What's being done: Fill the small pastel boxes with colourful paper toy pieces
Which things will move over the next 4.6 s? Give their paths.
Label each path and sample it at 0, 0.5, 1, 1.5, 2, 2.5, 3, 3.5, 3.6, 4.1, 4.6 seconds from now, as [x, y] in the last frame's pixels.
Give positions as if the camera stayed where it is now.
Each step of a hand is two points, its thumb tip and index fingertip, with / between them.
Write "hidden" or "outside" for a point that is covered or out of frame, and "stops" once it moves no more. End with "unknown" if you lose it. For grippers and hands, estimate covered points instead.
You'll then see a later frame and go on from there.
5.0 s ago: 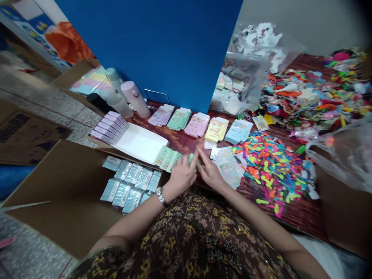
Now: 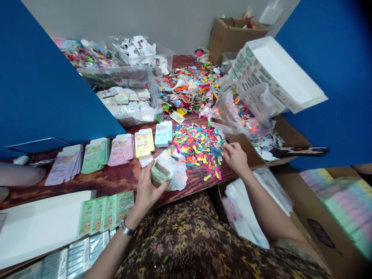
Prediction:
green pastel box: [161, 171] [165, 172] [169, 171] [171, 167] [168, 167] [173, 163] [168, 163] [160, 163] [158, 161] [155, 155] [154, 156]
small yellow-and-white packet: [178, 117] [178, 117] [178, 117] [178, 117] [178, 117] [178, 117] [178, 117] [176, 117] [176, 114] [161, 144] [159, 141]
small grey paper toy piece: [224, 147] [206, 147] [202, 145] [195, 151] hidden hidden hidden hidden hidden hidden hidden
left hand: [167, 179]/[154, 161] [170, 179]/[157, 161] [173, 179]/[164, 160] [173, 176]/[164, 158] [171, 176]/[161, 158] [175, 174]/[165, 157] [171, 172]/[160, 155] [164, 170]/[152, 154] [162, 168]/[149, 154] [158, 162]/[146, 148] [156, 164]/[144, 149]
right hand: [223, 151]/[220, 149] [201, 151]/[204, 146] [199, 150]/[200, 147] [190, 155]/[191, 156] [189, 150]/[186, 147] [183, 154]/[183, 155] [172, 152]/[171, 151] [179, 119]/[180, 115] [182, 114]/[180, 113] [167, 135]/[163, 138] [165, 132]/[162, 136]

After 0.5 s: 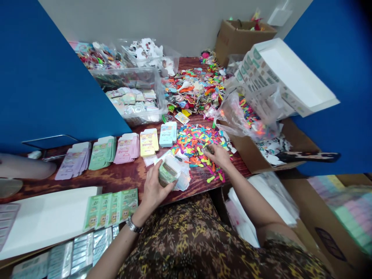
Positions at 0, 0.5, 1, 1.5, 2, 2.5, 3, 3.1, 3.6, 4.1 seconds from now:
green pastel box: [169, 171] [173, 170] [175, 167] [172, 166] [177, 163] [172, 163] [164, 163] [162, 161] [159, 154] [159, 155]
small yellow-and-white packet: [182, 118] [182, 118] [182, 118] [182, 118] [182, 118] [182, 118] [181, 118] [182, 115] [166, 143] [164, 141]
small grey paper toy piece: [210, 149] [207, 146] [199, 152] hidden hidden hidden hidden hidden hidden hidden
left hand: [173, 179]/[161, 160] [177, 179]/[168, 160] [176, 175]/[168, 158] [175, 175]/[165, 158] [179, 174]/[169, 157] [175, 171]/[165, 155] [168, 169]/[156, 153] [166, 167]/[154, 153] [162, 162]/[151, 147] [160, 163]/[150, 148]
right hand: [205, 152]/[209, 148] [203, 151]/[204, 148] [195, 156]/[195, 156] [193, 151]/[191, 148] [188, 154]/[187, 155] [177, 151]/[175, 151] [184, 120]/[185, 115] [187, 115]/[185, 113] [173, 135]/[169, 138] [171, 132]/[168, 136]

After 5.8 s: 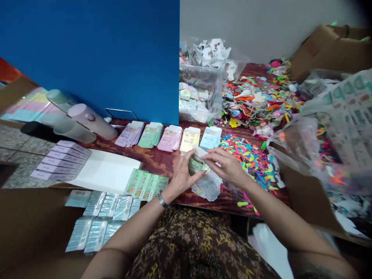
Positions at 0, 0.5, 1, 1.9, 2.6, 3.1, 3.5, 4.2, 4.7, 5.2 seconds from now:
green pastel box: [196, 163] [192, 168] [190, 169] [184, 177] [161, 184] [163, 188] stops
green pastel box: [151, 134] [151, 134] [151, 134] [151, 134] [151, 134] [151, 134] [155, 132] [153, 137] [178, 167] [181, 172]
left hand: [202, 171]/[193, 150] [198, 176]/[189, 153] [196, 177]/[184, 154] [188, 185]/[183, 162] [170, 192]/[169, 175] [154, 138]/[142, 129] [163, 139]/[146, 129] [158, 150]/[144, 131] [181, 177]/[174, 156] [186, 180]/[176, 155]
right hand: [208, 162]/[202, 158] [200, 170]/[196, 166] [198, 172]/[190, 163] [192, 180]/[186, 166] [175, 186]/[170, 176] [180, 184]/[175, 174] [182, 186]/[178, 176] [181, 181]/[176, 169] [183, 173]/[178, 163] [185, 170]/[182, 167]

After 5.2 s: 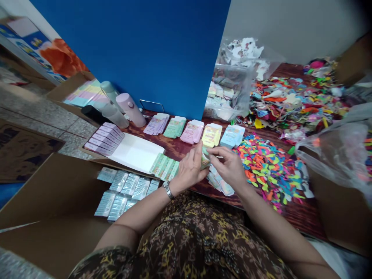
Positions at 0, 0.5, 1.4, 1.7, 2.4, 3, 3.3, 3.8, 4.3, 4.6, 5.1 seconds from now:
green pastel box: [205, 157] [206, 156] [216, 156] [217, 160] [228, 164] [234, 168] [235, 169] [238, 166] [242, 165] [241, 162] [240, 157]
thin printed sticker card: hidden hidden [228, 178] [238, 155] hidden hidden hidden hidden hidden hidden hidden
small whitish paper toy piece: hidden hidden hidden hidden [310, 184] [292, 171] [269, 171] [273, 164] [243, 165] hidden hidden
left hand: [206, 167]/[201, 142] [211, 168]/[209, 143] [216, 170]/[210, 145] [216, 172]/[210, 153] [221, 174]/[215, 154] [226, 178]/[220, 158] [227, 180]/[222, 158] [229, 176]/[228, 157] [227, 173]/[233, 156] [232, 173]/[233, 154] [231, 169]/[230, 150]
right hand: [210, 155]/[206, 153] [215, 160]/[213, 148] [233, 179]/[234, 177] [254, 163]/[254, 157] [307, 184]/[308, 179] [295, 175]/[292, 175] [277, 172]/[274, 170] [276, 166]/[280, 173] [245, 170]/[243, 171] [247, 164]/[243, 157] [258, 138]/[253, 133]

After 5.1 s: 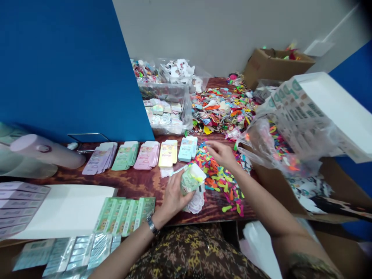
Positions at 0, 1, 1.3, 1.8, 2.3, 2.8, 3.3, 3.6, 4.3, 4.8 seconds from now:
green pastel box: [135, 216] [135, 216] [135, 216] [135, 216] [135, 216] [135, 216] [135, 216] [135, 216] [135, 216] [139, 210]
green pastel box: [146, 213] [146, 213] [146, 213] [146, 213] [146, 213] [146, 213] [146, 213] [146, 213] [146, 213] [149, 201]
green pastel box: [192, 178] [189, 178] [184, 174] [181, 183] [177, 189] [174, 194] [170, 194] [167, 200] [151, 217] [149, 201]
green pastel box: [105, 215] [105, 215] [105, 215] [105, 215] [105, 215] [105, 215] [105, 215] [105, 215] [112, 217] [119, 226]
green pastel box: [115, 215] [115, 215] [115, 215] [115, 215] [115, 215] [115, 215] [115, 215] [115, 215] [115, 215] [125, 221]
green pastel box: [124, 216] [124, 216] [124, 216] [124, 216] [124, 216] [124, 216] [124, 216] [124, 216] [124, 216] [133, 215]
neon yellow toy piece: [199, 180] [197, 179] [192, 173] hidden hidden hidden hidden hidden hidden hidden
small colourful toy trinket: hidden [208, 135] [197, 155] [184, 175] hidden hidden hidden hidden hidden hidden
left hand: [192, 189]/[185, 170] [190, 190]/[182, 170] [188, 186]/[177, 167] [185, 193]/[173, 175] [186, 200]/[170, 175] [183, 201]/[166, 178] [178, 200]/[160, 180] [171, 211]/[160, 186] [110, 218]/[106, 205] [129, 237]/[121, 215]
right hand: [206, 149]/[203, 145] [209, 133]/[210, 134] [196, 157]/[196, 156] [184, 176]/[181, 176] [186, 187]/[179, 184] [179, 191]/[173, 189] [178, 198]/[168, 185] [173, 201]/[167, 187] [155, 217]/[156, 198] [155, 214]/[148, 196]

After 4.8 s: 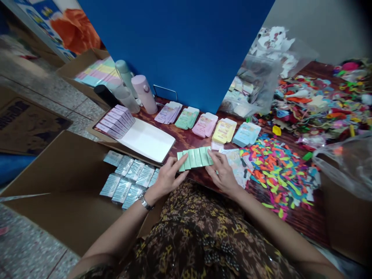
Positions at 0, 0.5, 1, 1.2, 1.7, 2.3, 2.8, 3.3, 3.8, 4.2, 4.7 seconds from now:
green pastel box: [198, 158] [196, 158] [130, 129] [128, 127] [125, 127] [127, 125] [123, 124] [127, 121] stops
green pastel box: [203, 157] [202, 156] [134, 124] [131, 123] [129, 123] [130, 121] [126, 119] [131, 116] stops
green pastel box: [209, 156] [207, 155] [137, 120] [133, 119] [131, 120] [134, 117] [130, 115] [134, 112] stops
green pastel box: [181, 161] [180, 162] [120, 141] [117, 138] [115, 136] [117, 138] [110, 137] [114, 132] stops
green pastel box: [187, 160] [185, 161] [124, 137] [121, 134] [119, 133] [120, 133] [114, 132] [118, 128] stops
green pastel box: [192, 159] [190, 159] [127, 133] [124, 130] [122, 130] [124, 129] [119, 129] [123, 124] stops
pink pastel box: [205, 124] [205, 124] [205, 124] [205, 124] [205, 124] [205, 124] [205, 124] [205, 124] [209, 122] [232, 140] [237, 147]
left hand: [186, 172]/[187, 154] [185, 170]/[185, 154] [137, 147]/[124, 133] [133, 145]/[122, 132] [129, 140]/[117, 129] [127, 143]/[107, 130] [125, 140]/[103, 129] [205, 127]/[201, 114] [212, 130]/[205, 112] [228, 149]/[227, 123] [230, 159]/[234, 136]
right hand: [208, 167]/[207, 152] [205, 163]/[203, 148] [137, 120]/[136, 113] [135, 119]/[133, 114] [131, 118]/[131, 116] [133, 115]/[133, 114] [139, 120]/[137, 115] [213, 162]/[207, 155] [228, 178]/[222, 171] [242, 147]/[242, 136] [245, 154]/[239, 146]

